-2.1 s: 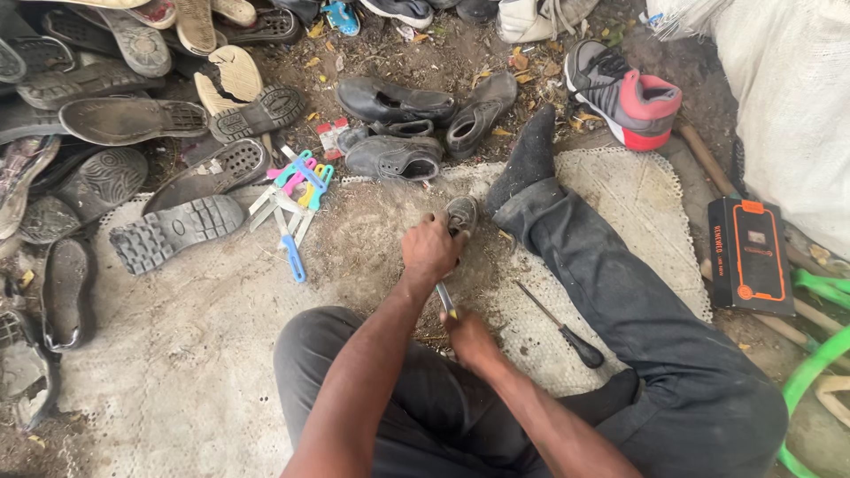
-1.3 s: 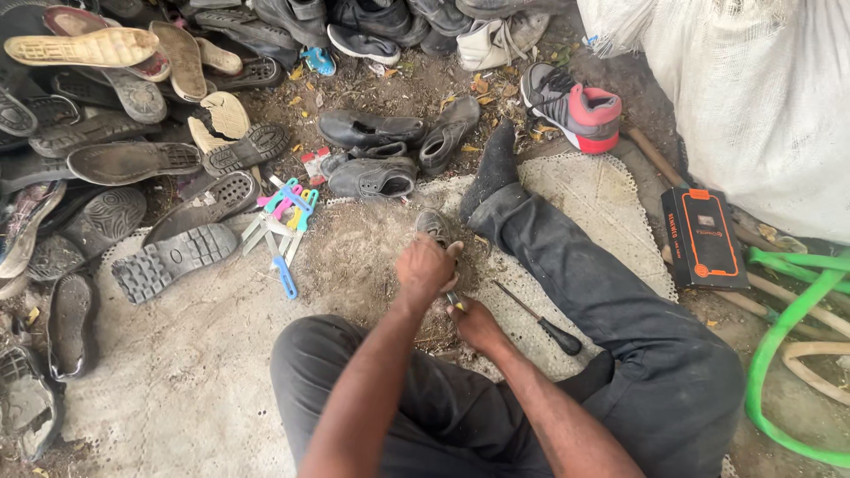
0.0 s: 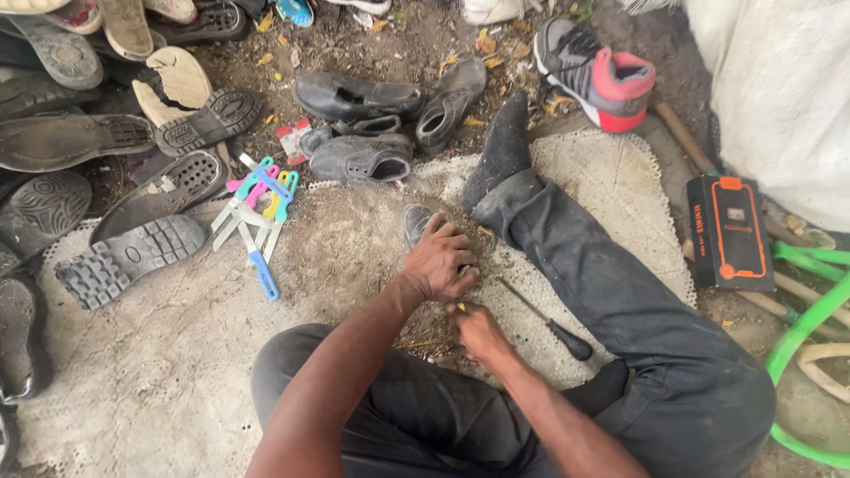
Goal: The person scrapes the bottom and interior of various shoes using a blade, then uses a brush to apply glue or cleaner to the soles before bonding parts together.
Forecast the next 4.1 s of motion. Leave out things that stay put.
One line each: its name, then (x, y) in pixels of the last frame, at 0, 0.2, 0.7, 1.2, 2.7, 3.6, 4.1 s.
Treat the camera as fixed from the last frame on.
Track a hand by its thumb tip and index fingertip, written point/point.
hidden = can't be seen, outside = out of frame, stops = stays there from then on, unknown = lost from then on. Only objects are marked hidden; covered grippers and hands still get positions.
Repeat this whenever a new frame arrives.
yellow-handled knife: (460, 305) (460, 319) (484, 289) (471, 292) (461, 283) (460, 295) (454, 303)
small worn grey shoe: (433, 242) (434, 240) (437, 262) (418, 265) (429, 258) stops
left hand: (476, 273)/(473, 265) (479, 266)/(473, 255) (479, 277)/(448, 256) (464, 252)/(446, 246) (457, 236)/(425, 241) (447, 236)/(428, 241) (448, 239)/(431, 241)
right hand: (453, 310)/(445, 316) (453, 325)/(450, 339) (477, 296)/(483, 306) (467, 301)/(469, 315) (454, 289)/(466, 295) (462, 305)/(461, 315) (450, 312)/(455, 327)

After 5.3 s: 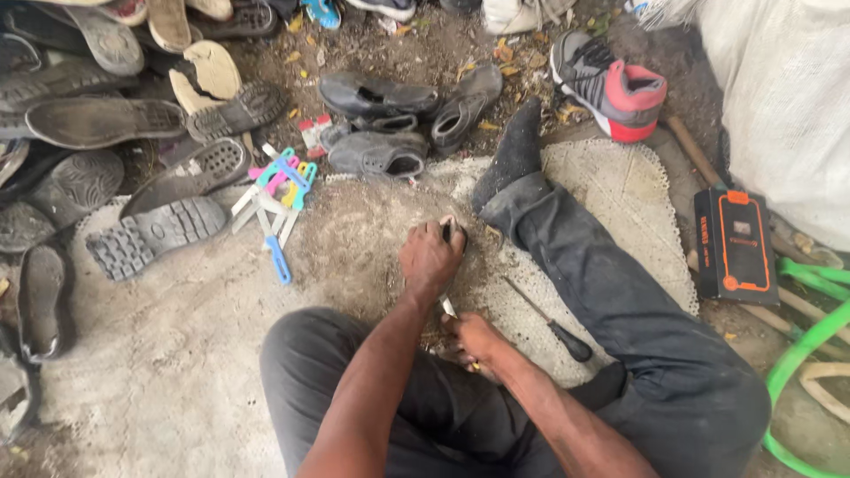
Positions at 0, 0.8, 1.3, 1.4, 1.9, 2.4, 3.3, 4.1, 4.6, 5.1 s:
yellow-handled knife: (449, 309) (468, 303) (471, 324) (467, 321) (466, 322) (458, 320) (455, 310) (483, 279) (481, 281) (476, 279)
small worn grey shoe: (444, 258) (437, 266) (441, 267) (443, 264) (445, 266) (448, 267) (447, 261) (432, 271) (432, 267) (433, 264)
left hand: (458, 231)/(439, 233) (458, 238)/(430, 197) (456, 230)/(435, 215) (454, 229)/(434, 217) (453, 230)/(438, 220) (450, 227)/(435, 219) (439, 220)/(421, 220) (465, 295)/(449, 240) (468, 282)/(449, 238) (466, 275)/(447, 230)
right hand: (443, 319)/(449, 333) (468, 312)/(472, 323) (469, 336)/(474, 351) (464, 330)/(471, 346) (458, 326)/(467, 345) (454, 327)/(457, 344) (454, 338)/(451, 338) (483, 287)/(489, 289) (481, 289)/(489, 290) (476, 287)/(480, 295)

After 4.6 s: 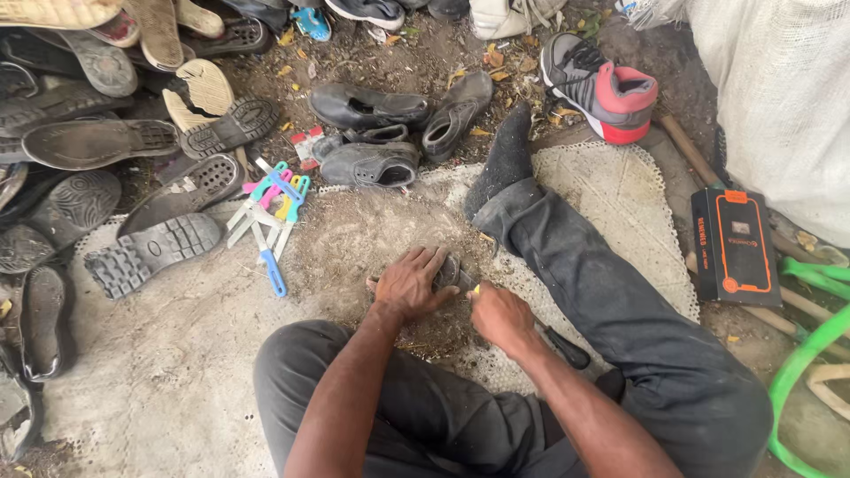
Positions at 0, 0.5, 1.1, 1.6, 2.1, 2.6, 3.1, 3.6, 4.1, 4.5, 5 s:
yellow-handled knife: (475, 289) (470, 288) (472, 285) (475, 266) (473, 280) (475, 297) (465, 311) (477, 284) (465, 307) (478, 306) (462, 284)
left hand: (461, 291)/(441, 248) (458, 285)/(439, 240) (456, 264)/(433, 228) (457, 245)/(438, 233) (452, 248)/(439, 241) (447, 245)/(438, 233) (444, 237)/(439, 240) (435, 236)/(427, 233) stops
right hand: (475, 299)/(483, 299) (469, 296)/(475, 304) (468, 292)/(476, 300) (479, 282)/(483, 286) (473, 290)/(480, 306) (471, 304)/(476, 314) (463, 325)/(462, 333) (478, 295)/(482, 305) (462, 314)/(460, 321) (475, 318)/(481, 334) (462, 294)/(469, 305)

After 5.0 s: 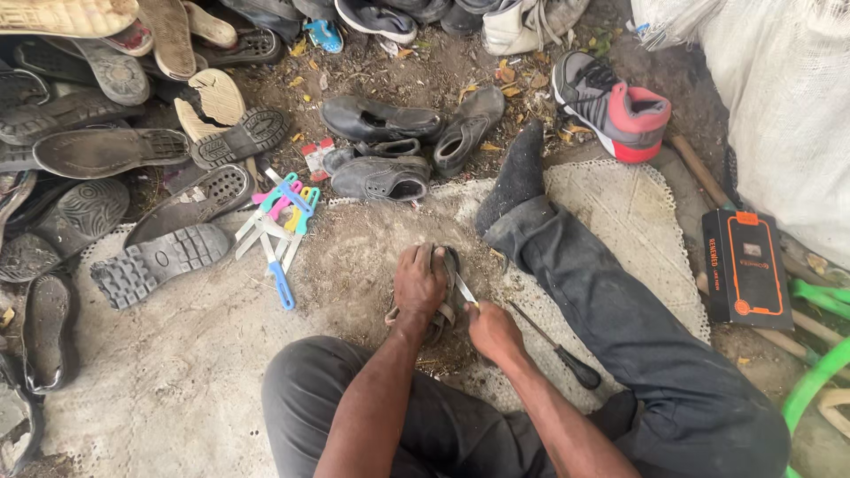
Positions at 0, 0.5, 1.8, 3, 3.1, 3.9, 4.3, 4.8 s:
yellow-handled knife: (469, 296) (463, 314) (464, 301) (458, 309) (462, 318) (459, 303) (463, 302) (465, 291)
small worn grey shoe: (429, 292) (429, 287) (435, 285) (433, 284) (431, 281) (430, 277) (429, 267) (424, 268)
left hand: (439, 249)/(431, 246) (436, 247)/(425, 241) (467, 266)/(444, 251) (465, 260)/(445, 247) (465, 260)/(445, 247) (442, 248)/(434, 233) (461, 266)/(424, 252) (426, 249)/(408, 240)
right hand: (469, 306)/(475, 318) (463, 322)/(468, 341) (468, 305)/(470, 321) (457, 312)/(456, 325) (458, 321)/(462, 331) (458, 311)/(464, 316) (470, 312)/(470, 307) (464, 300)/(469, 305)

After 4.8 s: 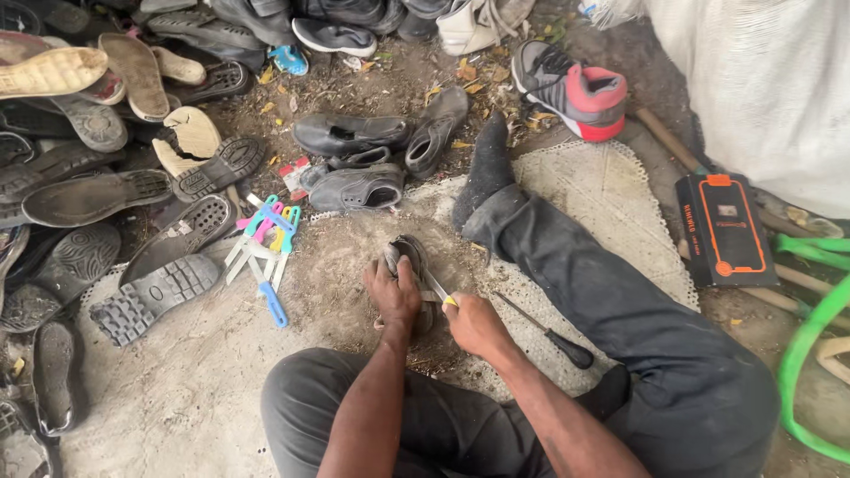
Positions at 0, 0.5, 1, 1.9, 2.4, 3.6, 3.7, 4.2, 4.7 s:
yellow-handled knife: (445, 296) (439, 300) (443, 324) (450, 334) (502, 348) (474, 321) (479, 317) (461, 311) (477, 317)
small worn grey shoe: (405, 279) (405, 285) (404, 285) (407, 282) (366, 275) (372, 240) (358, 240) hidden hidden
small dark shoe sole: (416, 275) (412, 274) (405, 281) (408, 285) (409, 323) stops
left hand: (403, 260)/(386, 254) (403, 263)/(389, 257) (408, 260)/(389, 252) (413, 258)/(394, 254) (355, 250)/(362, 252) (379, 255)/(371, 242) (365, 251)/(351, 238) outside/(107, 477) (369, 324)/(353, 313)
right hand: (444, 305)/(451, 310) (440, 305)/(448, 308) (448, 331)/(457, 332) (453, 348)/(460, 351) (502, 357)/(506, 352) (476, 331)/(475, 317) (480, 329)/(479, 317) (463, 322)/(464, 308) (476, 327)/(475, 313)

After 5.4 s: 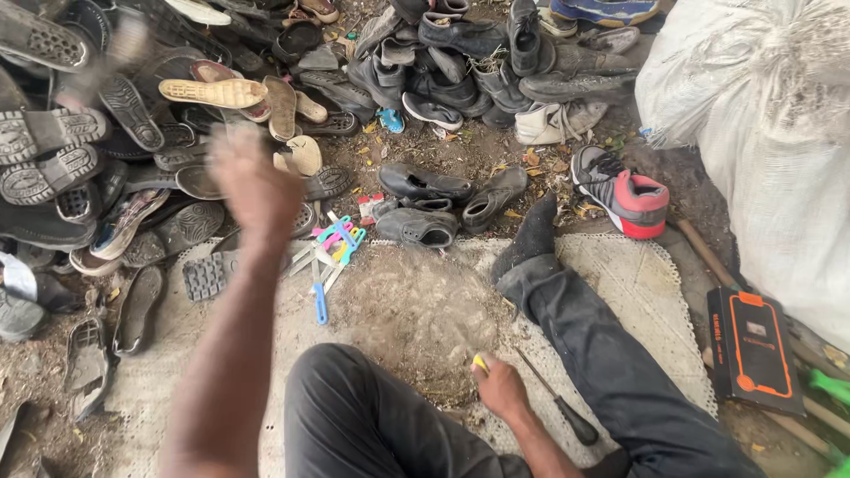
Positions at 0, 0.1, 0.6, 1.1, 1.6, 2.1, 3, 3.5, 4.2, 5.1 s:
yellow-handled knife: (477, 358) (473, 358) (474, 351) (485, 363) (459, 363) (433, 329) (446, 346) (442, 348) (448, 363) (469, 366)
small dark shoe sole: (109, 56) (76, 53) hidden hidden hidden hidden hidden hidden hidden hidden
dusty grey lace-up shoe: (416, 227) (416, 227) (416, 223) (413, 304) (418, 302) (426, 301) (441, 306) (441, 310) (445, 308) (457, 306)
left hand: (283, 157)/(246, 129) (360, 208)/(353, 209) (436, 236)/(434, 244) (411, 326)/(400, 308) (404, 320)/(402, 318) (417, 326)/(416, 323) (423, 323)/(422, 322) (421, 326)/(419, 321) (425, 324)/(423, 328) (464, 334)/(468, 306)
right hand: (476, 368)/(478, 361) (472, 365)/(476, 359) (475, 358)/(476, 358) (481, 370)/(484, 360) (458, 375)/(462, 356) (440, 339)/(443, 337) (449, 364)/(454, 357) (446, 365)/(451, 357) (455, 381)/(457, 374) (471, 373)/(471, 372)

